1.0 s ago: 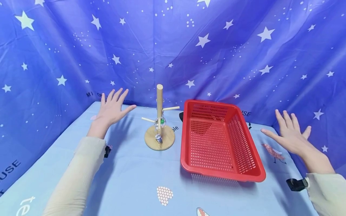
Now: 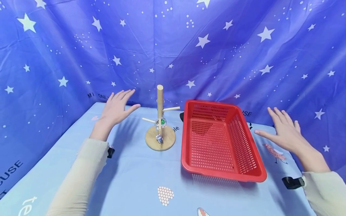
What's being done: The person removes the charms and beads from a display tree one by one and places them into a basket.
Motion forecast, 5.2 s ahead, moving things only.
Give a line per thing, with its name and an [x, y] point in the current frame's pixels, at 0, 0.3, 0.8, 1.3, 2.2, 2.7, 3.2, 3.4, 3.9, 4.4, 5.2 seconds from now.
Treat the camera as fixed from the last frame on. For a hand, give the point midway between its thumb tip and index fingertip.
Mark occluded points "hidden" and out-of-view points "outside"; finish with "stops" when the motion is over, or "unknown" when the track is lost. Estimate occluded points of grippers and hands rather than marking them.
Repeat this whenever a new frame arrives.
left hand: [139, 97] [141, 98] [142, 103] [143, 109] [146, 118] stops
right hand: [266, 119] [263, 121] [259, 124] [254, 126] [235, 122] [219, 119] [204, 120] [199, 121] [182, 124] [168, 123] [165, 123]

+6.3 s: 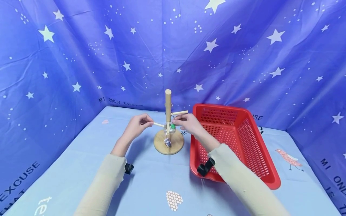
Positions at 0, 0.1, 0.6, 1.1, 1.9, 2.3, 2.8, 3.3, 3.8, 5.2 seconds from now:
green and white figure keychain: [173, 127] [174, 126] [178, 126] [183, 124] [192, 121] [197, 120] [202, 119] [207, 120] [209, 124] [199, 133]
right hand: [175, 121] [176, 120] [179, 119] [185, 118] [195, 114] [200, 114] [207, 112] [210, 113] [212, 119] [211, 124]

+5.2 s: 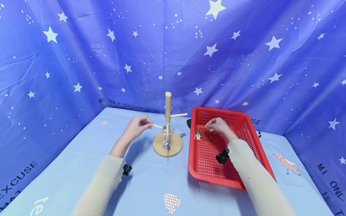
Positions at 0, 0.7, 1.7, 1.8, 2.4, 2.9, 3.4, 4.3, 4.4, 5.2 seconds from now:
clear bead bracelet: [168, 129] [168, 129] [168, 129] [168, 129] [168, 129] [168, 129] [168, 129] [169, 134] [169, 134] [169, 137]
right hand: [210, 127] [209, 125] [199, 119] [196, 119] [188, 121] [182, 124] [173, 129] [173, 131] stops

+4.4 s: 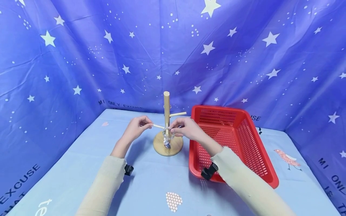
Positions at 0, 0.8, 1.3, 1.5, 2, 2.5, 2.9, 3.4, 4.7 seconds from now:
clear bead bracelet: [168, 134] [168, 136] [169, 138] [169, 138] [171, 137] [174, 136] [177, 135] [183, 132] [197, 126]
right hand: [172, 131] [172, 133] [173, 134] [173, 134] [176, 133] [180, 131] [183, 130] [189, 128] [203, 122]

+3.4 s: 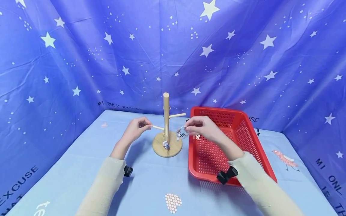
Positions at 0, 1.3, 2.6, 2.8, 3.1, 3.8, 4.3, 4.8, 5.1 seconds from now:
clear bead bracelet: [182, 133] [196, 127] [204, 129] [205, 131] [206, 133] [207, 137] stops
right hand: [188, 128] [202, 123] [211, 125] [211, 127] [211, 130] [212, 133] [215, 134] stops

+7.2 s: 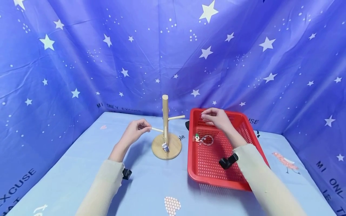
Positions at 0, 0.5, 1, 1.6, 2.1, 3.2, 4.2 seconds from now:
blue charm keychain: hidden hidden hidden hidden [173, 111] [171, 103] [200, 112]
right hand: [205, 115] [184, 107] [172, 110] [170, 109] [171, 105] [176, 94] [207, 105]

